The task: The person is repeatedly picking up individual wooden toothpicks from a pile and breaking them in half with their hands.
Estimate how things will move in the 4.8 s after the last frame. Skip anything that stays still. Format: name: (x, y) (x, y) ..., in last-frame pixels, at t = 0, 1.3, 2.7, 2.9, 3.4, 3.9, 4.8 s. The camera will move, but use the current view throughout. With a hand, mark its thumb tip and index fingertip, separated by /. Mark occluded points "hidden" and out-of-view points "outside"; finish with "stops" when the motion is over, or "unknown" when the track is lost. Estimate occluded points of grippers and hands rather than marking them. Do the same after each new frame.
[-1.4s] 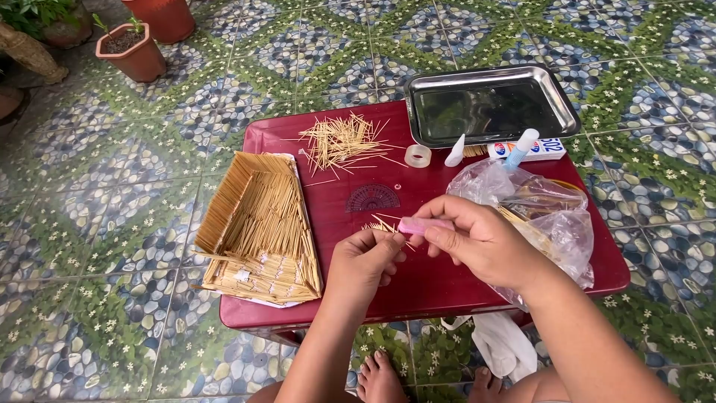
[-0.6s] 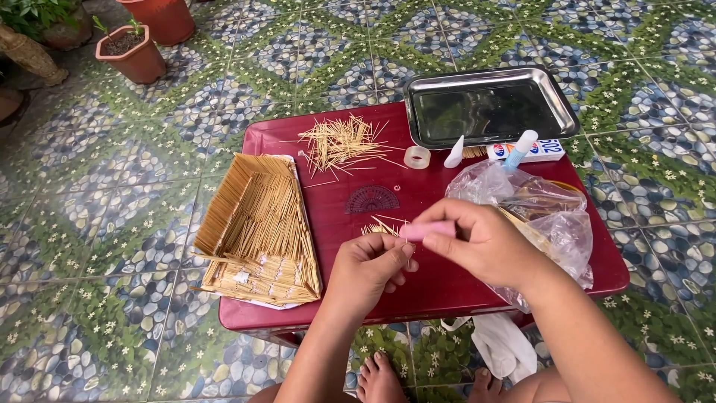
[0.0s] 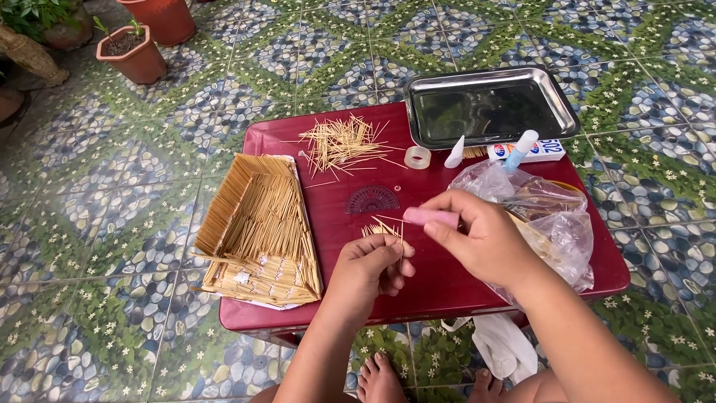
small pink tool: (431, 217) (429, 242) (513, 210) (520, 205) (553, 197) (440, 220) (439, 211)
left hand: (401, 247)/(410, 254) (408, 246)/(412, 252) (382, 234)/(386, 244) (384, 236)/(387, 248) (389, 235)/(395, 246) (405, 232)/(405, 229) (411, 250)/(417, 251)
right hand: (426, 225)/(419, 209) (415, 275)/(406, 225) (507, 209)/(517, 223) (518, 218)/(518, 208) (545, 210)/(547, 213) (417, 240)/(418, 242) (433, 208)/(428, 212)

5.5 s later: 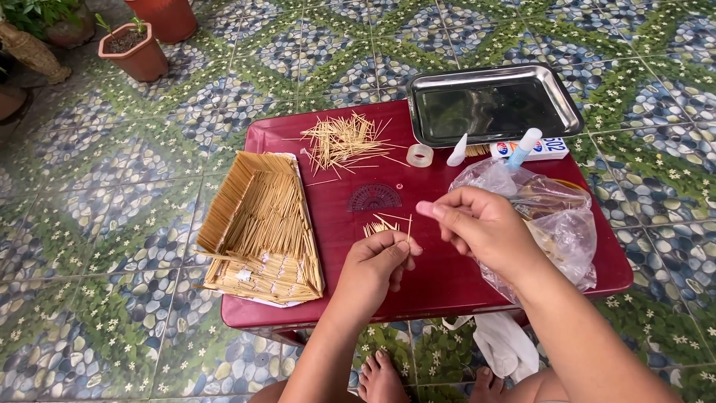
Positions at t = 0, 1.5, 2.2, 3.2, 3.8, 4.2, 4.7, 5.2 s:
small pink tool: (441, 210) (434, 224) (441, 209) (444, 203) (433, 225) (439, 214) (429, 225) (444, 204)
left hand: (407, 247)/(419, 253) (393, 228)/(407, 239) (413, 243)/(415, 246) (408, 241)/(420, 249) (406, 235)/(406, 245) (413, 242)/(413, 250) (407, 241)/(414, 248) (406, 239)/(413, 249)
right hand: (436, 207)/(429, 210) (427, 227)/(420, 225) (432, 209)/(428, 207) (435, 205)/(430, 200) (423, 227)/(416, 227) (427, 213)/(424, 214) (416, 225)/(412, 224) (430, 207)/(426, 201)

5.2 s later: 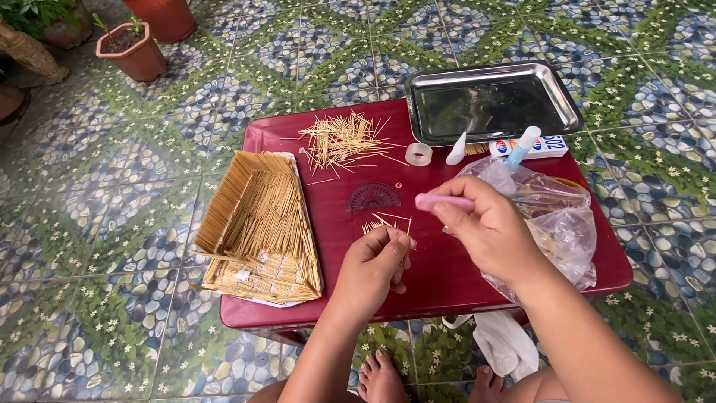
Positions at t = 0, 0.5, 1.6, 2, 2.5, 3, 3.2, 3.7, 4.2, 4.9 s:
small pink tool: (443, 203) (420, 246) (435, 261) (432, 253) (422, 229) (424, 225) (431, 221) (437, 208) (439, 208) (451, 228)
wooden toothpick: (408, 228) (423, 277) hidden hidden (402, 235) (406, 231) (405, 233) (404, 229) (396, 224) (396, 228)
left hand: (405, 238)/(412, 249) (407, 239)/(406, 248) (380, 224)/(393, 226) (381, 225)/(394, 228) (406, 233)/(408, 236) (409, 241)/(408, 244) (408, 242)/(410, 245) (403, 244)/(410, 246) (397, 238)/(405, 240) (397, 235)/(404, 237)
right hand: (428, 206)/(425, 200) (409, 249)/(403, 247) (446, 272)/(452, 273) (440, 276)/(447, 272) (411, 246)/(404, 237) (418, 239)/(415, 246) (419, 233)/(416, 239) (428, 215)/(425, 220) (432, 219)/(432, 205) (422, 257)/(421, 204)

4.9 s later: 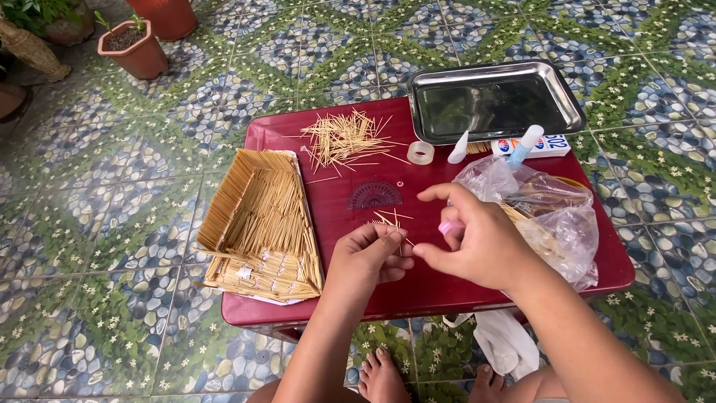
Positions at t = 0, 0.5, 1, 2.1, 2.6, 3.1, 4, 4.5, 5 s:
small pink tool: (452, 227) (438, 245) (436, 242) (431, 243) (457, 224) (507, 215) (523, 207) (541, 189) (442, 223)
wooden toothpick: (397, 227) (405, 239) (407, 238) (405, 240) hidden hidden hidden hidden hidden
left hand: (398, 234)/(406, 236) (409, 241)/(413, 244) (408, 238)/(410, 243) (406, 239)/(408, 243) (381, 240)/(382, 242) (383, 234)/(385, 233) (386, 235)/(390, 239) (388, 234)/(392, 235) (409, 230)/(408, 228)
right hand: (423, 256)/(423, 204) (418, 269)/(405, 217) (419, 273)/(407, 218) (416, 272)/(406, 222) (435, 246)/(430, 195) (504, 230)/(521, 239) (527, 218)/(535, 232) (528, 199)/(529, 192) (414, 235)/(410, 237)

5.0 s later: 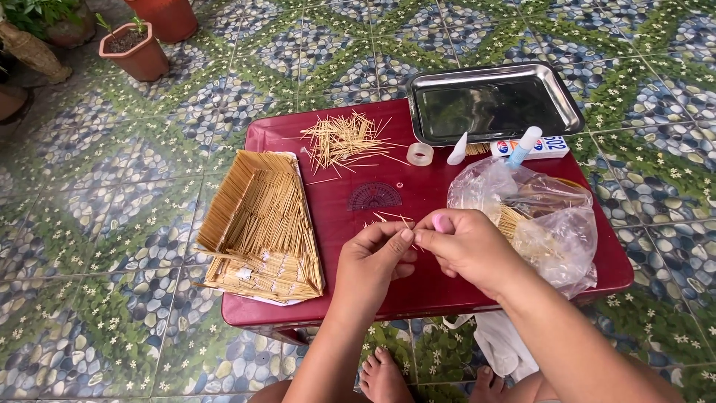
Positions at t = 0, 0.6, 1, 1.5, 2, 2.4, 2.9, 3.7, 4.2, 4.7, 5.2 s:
small pink tool: (443, 224) (434, 224) (428, 229) (432, 226) (429, 226) (438, 207) (427, 227) (432, 236) (443, 212) (452, 207) (433, 235)
left hand: (410, 231)/(409, 229) (405, 236)/(403, 240) (412, 246)/(411, 250) (406, 246)/(414, 252) (402, 245)/(412, 254) (404, 246)/(409, 249) (406, 236)/(407, 244) (415, 245)/(416, 251) (404, 243)/(416, 254) (402, 238)/(413, 245) (407, 239)/(413, 245)
right hand: (415, 236)/(411, 238) (428, 232)/(419, 230) (416, 228)/(420, 244) (421, 229)/(424, 243) (412, 227)/(416, 238) (434, 209)/(419, 220) (423, 227)/(422, 244) (413, 239)/(415, 253) (429, 213)/(429, 223) (440, 222)/(435, 214) (415, 273)/(407, 218)

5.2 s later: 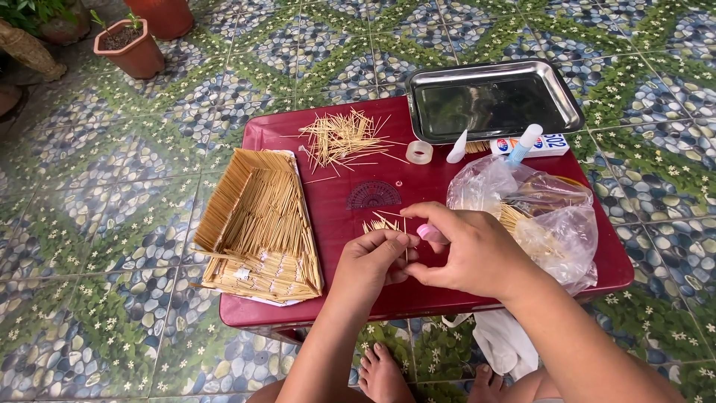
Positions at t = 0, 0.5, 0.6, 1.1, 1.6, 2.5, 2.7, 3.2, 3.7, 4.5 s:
small pink tool: (432, 233) (431, 232) (432, 231) (431, 227) (428, 239) (435, 215) (429, 223) (426, 240) (436, 222) (429, 231)
left hand: (405, 237)/(412, 242) (407, 239)/(410, 245) (408, 238)/(409, 244) (407, 236)/(410, 244) (415, 243)/(413, 250) (398, 240)/(409, 251) (400, 242)/(409, 254) (406, 243)/(402, 246) (415, 253)/(416, 256) (405, 245)/(417, 256)
right hand: (414, 271)/(406, 216) (419, 271)/(408, 219) (420, 270)/(410, 218) (415, 269)/(411, 208) (421, 236)/(421, 256) (423, 211)/(419, 229) (413, 225)/(414, 237) (411, 243)/(402, 250) (423, 224)/(422, 237) (419, 236)/(420, 248)

